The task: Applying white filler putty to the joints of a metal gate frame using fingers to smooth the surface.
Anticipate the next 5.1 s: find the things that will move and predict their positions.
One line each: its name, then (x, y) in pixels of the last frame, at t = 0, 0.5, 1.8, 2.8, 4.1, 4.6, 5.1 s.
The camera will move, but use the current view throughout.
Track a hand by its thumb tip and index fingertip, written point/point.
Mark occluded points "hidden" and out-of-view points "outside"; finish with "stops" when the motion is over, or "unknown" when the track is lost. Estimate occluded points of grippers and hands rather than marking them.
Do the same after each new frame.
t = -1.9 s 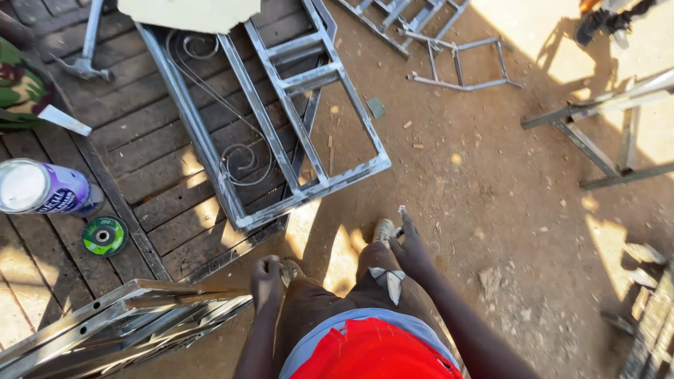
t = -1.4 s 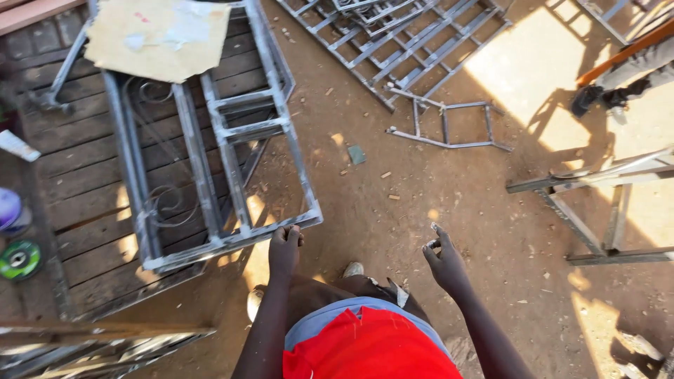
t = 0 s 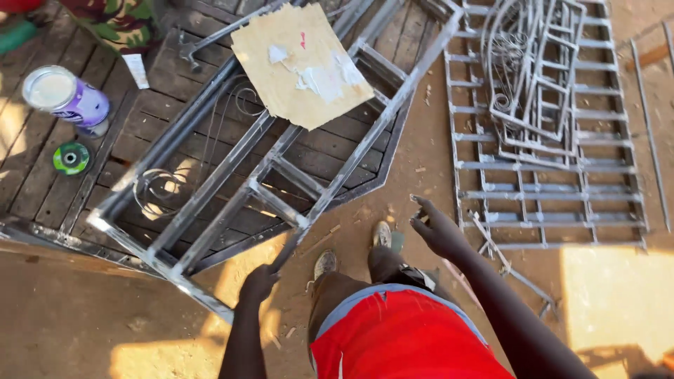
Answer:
plywood board with white putty: (300, 65) (300, 65) (301, 68) outside outside stops
left hand: (279, 273)/(273, 270) (355, 228)/(342, 228) (331, 113)/(326, 123) (256, 1)/(246, 14) outside/(239, 6) stops
right hand: (412, 222)/(415, 199) (442, 170)/(430, 151) (367, 56)/(350, 60) outside outside outside outside

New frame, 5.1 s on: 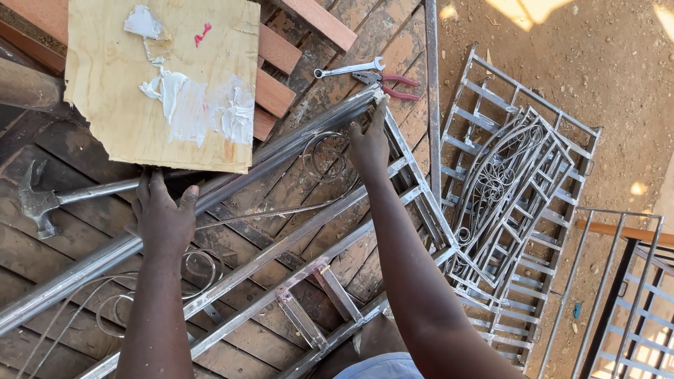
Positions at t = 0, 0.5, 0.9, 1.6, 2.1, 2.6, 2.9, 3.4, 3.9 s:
right hand: (357, 128)/(384, 100) (356, 121)/(378, 92) (364, 108)/(393, 91) (360, 105)/(386, 87) (360, 109)/(385, 88) (356, 117)/(388, 94) (362, 114)/(393, 91) (369, 112)/(389, 98) (355, 116)/(378, 83)

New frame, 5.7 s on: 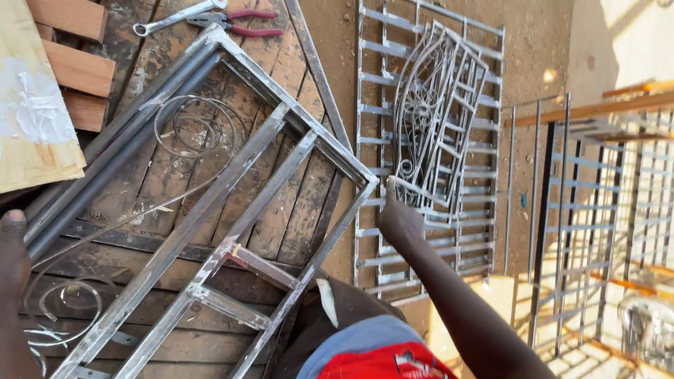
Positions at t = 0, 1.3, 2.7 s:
right hand: (390, 211)/(394, 179) (380, 218)/(388, 181) (371, 219)/(386, 184)

